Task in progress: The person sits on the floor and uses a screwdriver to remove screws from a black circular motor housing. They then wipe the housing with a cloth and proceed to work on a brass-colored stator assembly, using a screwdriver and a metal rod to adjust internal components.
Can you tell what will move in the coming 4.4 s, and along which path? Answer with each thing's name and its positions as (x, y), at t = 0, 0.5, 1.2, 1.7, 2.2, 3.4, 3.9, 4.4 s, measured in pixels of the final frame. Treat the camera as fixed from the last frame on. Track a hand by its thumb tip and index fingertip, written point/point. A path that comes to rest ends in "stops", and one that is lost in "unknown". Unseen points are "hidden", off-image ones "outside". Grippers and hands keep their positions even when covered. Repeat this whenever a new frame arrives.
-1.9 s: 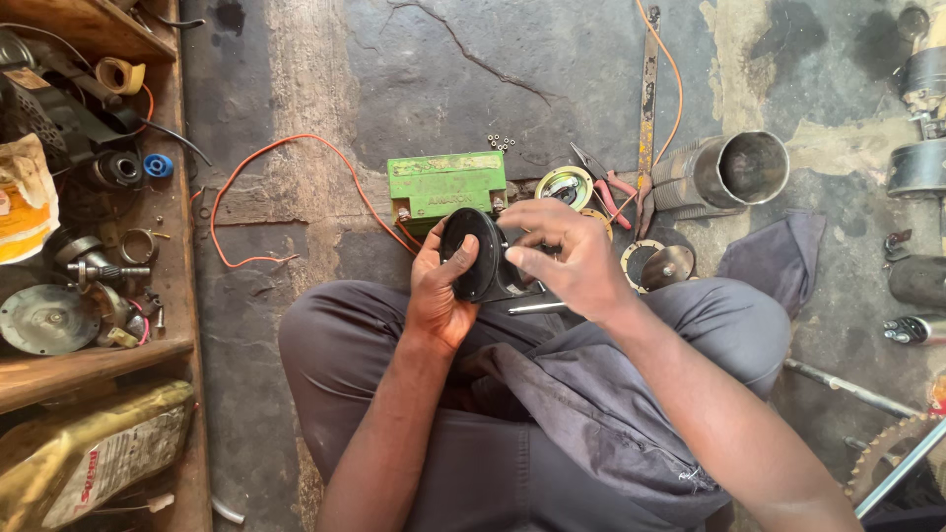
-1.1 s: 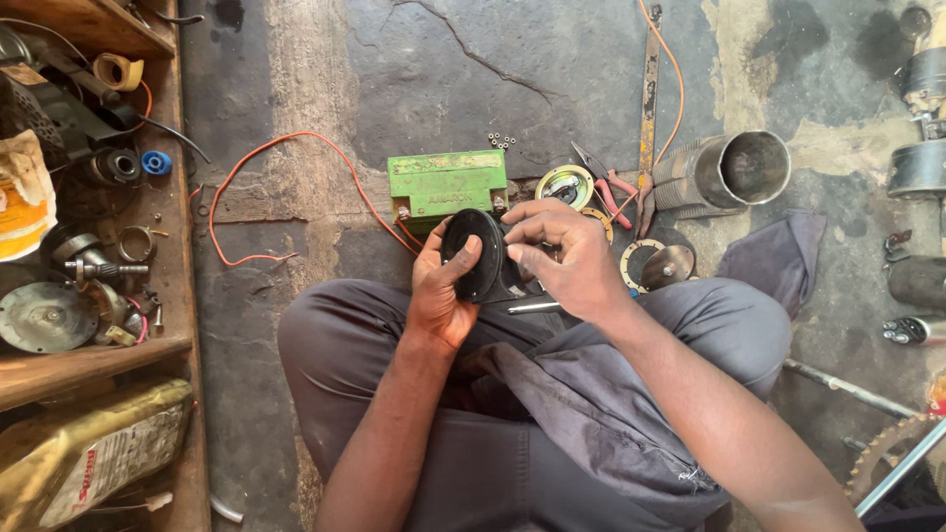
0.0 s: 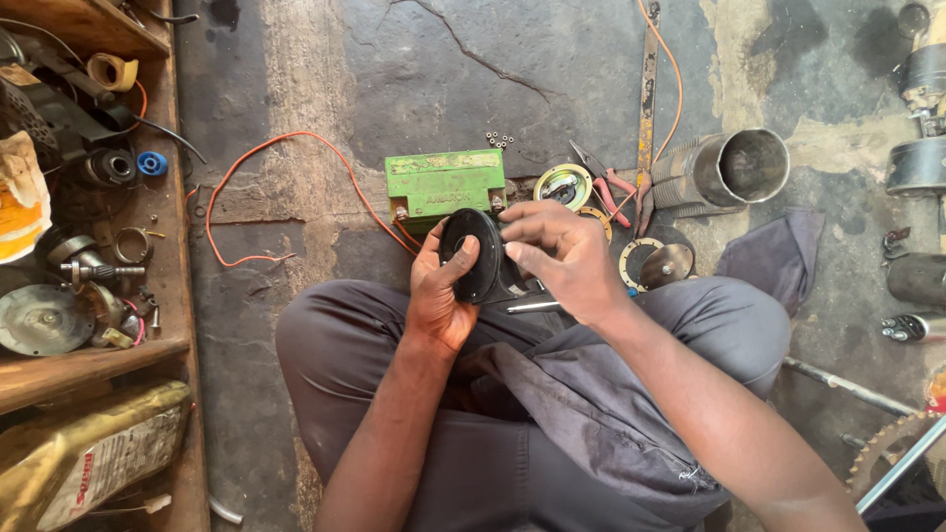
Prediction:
small silver screw: (504, 244) (504, 244) (511, 249) (508, 246) (511, 248) (522, 254) (527, 259) (526, 243)
left hand: (471, 241)/(460, 216) (469, 243)/(458, 218) (476, 243)/(462, 218) (473, 241)/(463, 217) (473, 241)/(462, 217) (483, 246)/(466, 221) (489, 249)/(473, 224) (503, 248)/(478, 204)
right hand: (516, 252)/(509, 241) (514, 254)/(507, 240) (526, 261)/(522, 251) (519, 260)/(516, 248) (523, 258)/(513, 239) (529, 272)/(524, 241) (533, 268)/(538, 252) (534, 246)/(536, 235)

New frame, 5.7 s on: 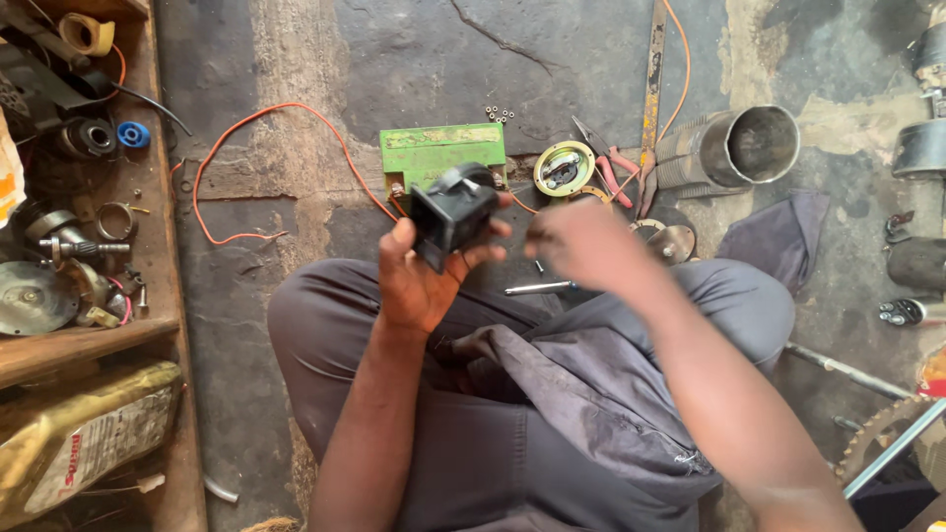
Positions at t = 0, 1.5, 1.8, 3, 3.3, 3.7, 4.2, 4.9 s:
black circular housing: (454, 213) (471, 220) (477, 221) (487, 223) (501, 227) stops
blue-handled screwdriver: (562, 285) (528, 217) (532, 219) (560, 232) (590, 247) (585, 246) (592, 246) (589, 237)
small silver screw: hidden (488, 198) (493, 199) (510, 204) (526, 211) (528, 208) (521, 200) (524, 201)
left hand: (400, 223)/(470, 181) (455, 234)/(468, 181) (463, 241)/(474, 184) (476, 250)/(487, 187) (494, 254)/(505, 194) (494, 254)/(500, 198) (493, 249)/(496, 198) (501, 253)/(504, 201)
right hand: (544, 247)/(534, 244) (549, 232)/(531, 224) (547, 233)/(531, 227) (549, 230)/(564, 228) (537, 219)/(537, 194) (535, 216)/(535, 213) (547, 216)/(538, 193) (532, 212)/(531, 200)

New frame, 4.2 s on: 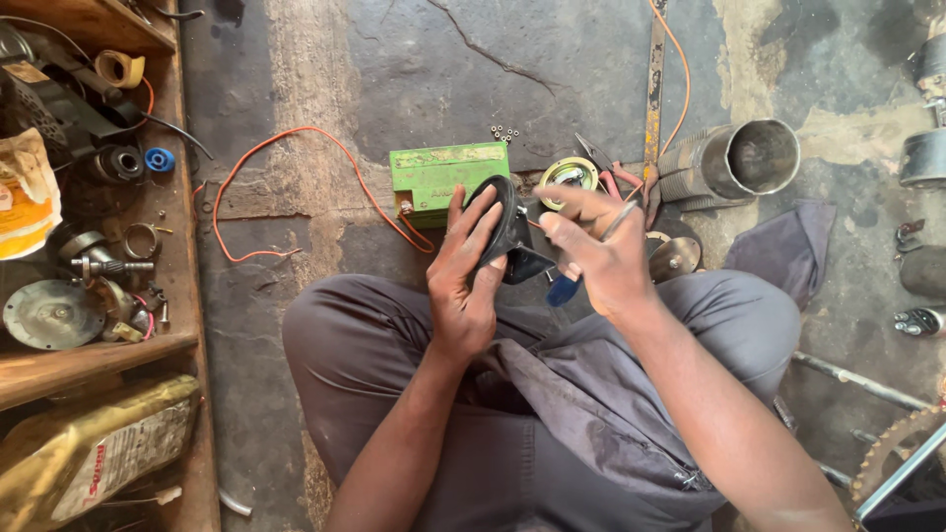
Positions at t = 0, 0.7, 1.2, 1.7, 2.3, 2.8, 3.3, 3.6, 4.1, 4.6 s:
black circular housing: (503, 232) (507, 234) (510, 234) (507, 232) (510, 234) (461, 217) (499, 223) (515, 227) (527, 230) (473, 208)
blue-handled screwdriver: (588, 254) (588, 245) (587, 250) (588, 247) (588, 253) (543, 234) (601, 255) (602, 277) (610, 270) (588, 268)
small silver screw: (523, 211) (527, 211) (532, 215) (528, 213) (532, 213) (521, 258) hidden hidden hidden (536, 273)
left hand: (496, 258)/(498, 209) (503, 262)/(505, 211) (503, 261)/(505, 210) (502, 260)/(502, 209) (503, 261)/(505, 211) (448, 236)/(442, 188) (513, 261)/(487, 194) (550, 284)/(509, 210) (531, 270)/(541, 247) (428, 212)/(446, 205)
right hand: (548, 226)/(540, 204) (534, 223)/(533, 211) (542, 226)/(541, 212) (539, 225)/(539, 209) (541, 219)/(539, 201) (530, 254)/(524, 242) (560, 213)/(542, 204) (544, 244)/(532, 235) (576, 207)/(558, 227) (544, 241)/(550, 226)

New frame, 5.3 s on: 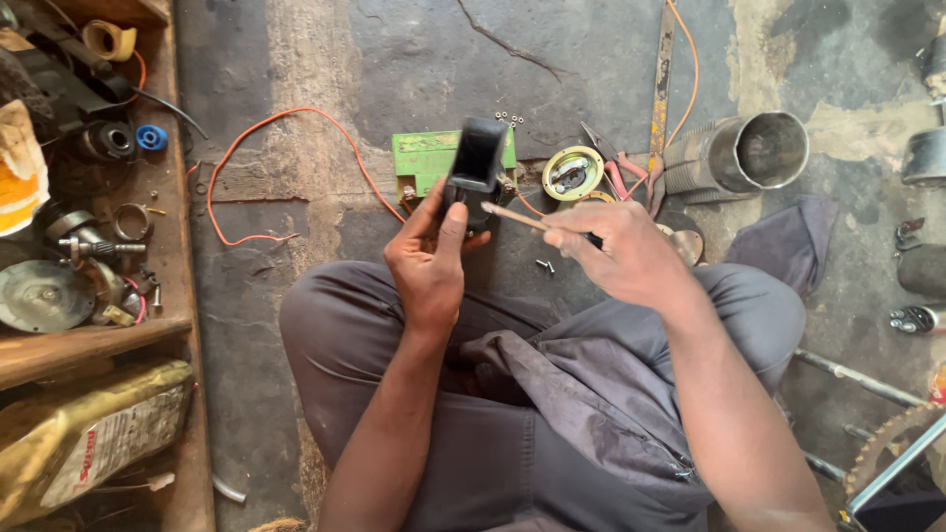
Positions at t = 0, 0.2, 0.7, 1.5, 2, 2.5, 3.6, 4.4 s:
black circular housing: (475, 173) (488, 175) (504, 185) (523, 191) (515, 187) (532, 184) (534, 191) (512, 222)
blue-handled screwdriver: (550, 229) (560, 225) (564, 227) (565, 231) (559, 224) (595, 243) (568, 260) (579, 260)
left hand: (458, 208)/(450, 174) (471, 215)/(459, 177) (484, 219)/(469, 183) (499, 229)/(487, 194) (495, 221)/(478, 186) (520, 242)/(506, 201) (536, 253)/(516, 207) (545, 261)/(485, 182)
right hand: (554, 235)/(544, 221) (557, 229)/(550, 218) (566, 235)/(562, 229) (568, 235)/(571, 236) (547, 237)/(559, 220) (538, 219)/(538, 214) (555, 210)/(562, 224) (547, 216)/(583, 199)

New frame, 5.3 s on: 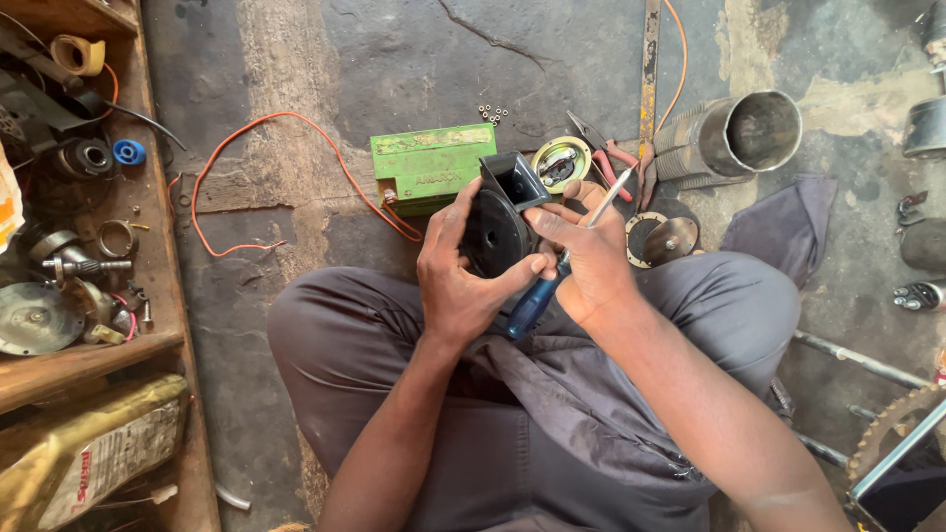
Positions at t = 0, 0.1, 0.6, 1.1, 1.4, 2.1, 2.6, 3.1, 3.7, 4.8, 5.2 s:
black circular housing: (504, 216) (506, 216) (457, 187) (472, 184) (482, 184) (495, 187) (498, 187) (498, 186) (501, 208) (470, 205) (451, 207)
blue-handled screwdriver: (568, 256) (568, 257) (591, 238) (570, 266) (543, 240) (541, 233) (542, 228) (545, 232) (558, 270) (544, 275) (536, 205)
small silver screw: hidden hidden hidden hidden (478, 190) (488, 197) (490, 192) (493, 193) (512, 201) (515, 206) hidden
left hand: (540, 261)/(473, 178) (541, 259)/(474, 176) (457, 220)/(427, 177) (431, 211)/(443, 176) (442, 219)/(451, 182) (453, 223)/(464, 185) (466, 223)/(470, 183) (469, 222)/(470, 182) (488, 246)/(483, 196) (440, 224)/(443, 198) (382, 212)/(444, 197)
right hand: (538, 216)/(564, 189) (540, 218)/(564, 191) (596, 216)/(596, 166) (553, 243)/(521, 230) (533, 238)/(512, 239) (545, 238)/(527, 246) (539, 242)/(550, 240) (535, 248)/(559, 240) (524, 217)/(526, 199) (532, 212)/(537, 206) (543, 226)/(547, 212)

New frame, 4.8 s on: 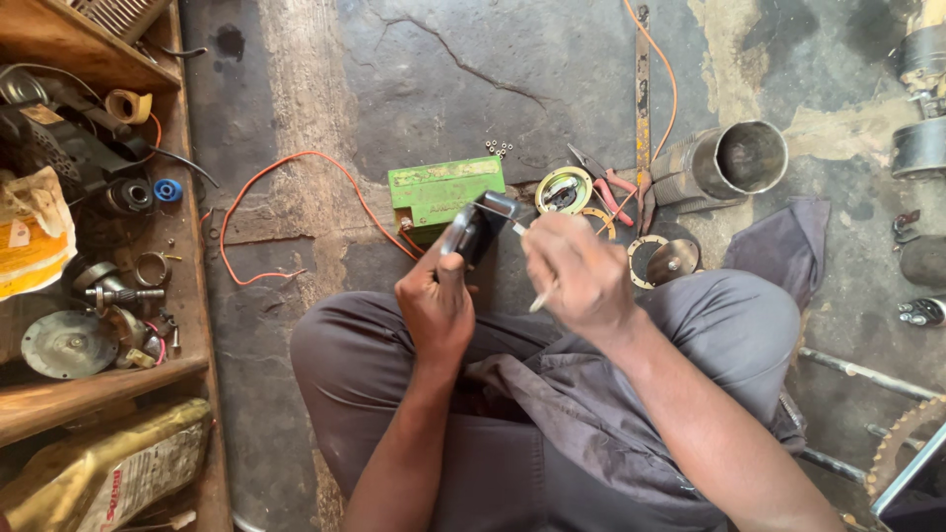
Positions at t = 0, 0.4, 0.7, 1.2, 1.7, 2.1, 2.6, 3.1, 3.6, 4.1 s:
black circular housing: (477, 231) (460, 233) (474, 239) (491, 237) (497, 242) (472, 240) (410, 230) (471, 230) (491, 237) (460, 297)
blue-handled screwdriver: (548, 293) (540, 231) (591, 266) (588, 257) (551, 294) (557, 267) (572, 262) (612, 224) (655, 168) (631, 210)
small silver screw: hidden hidden hidden hidden (494, 260) (500, 242) (521, 254) (536, 262) stops
left hand: (450, 248)/(453, 226) (397, 238)/(454, 224) (411, 237)/(473, 224) (495, 251)/(464, 227) (490, 259)/(475, 230) (476, 246)/(443, 226) (387, 238)/(374, 221) (451, 242)/(435, 212) (470, 242)/(455, 211) (399, 251)/(468, 224)
right hand: (534, 234)/(539, 228) (547, 249)/(551, 236) (557, 216)/(559, 191) (527, 235)/(541, 207) (497, 261)/(507, 248) (509, 249)/(531, 259) (549, 265)/(551, 259) (556, 203)/(546, 182) (597, 153)/(585, 135) (642, 238)/(625, 235)

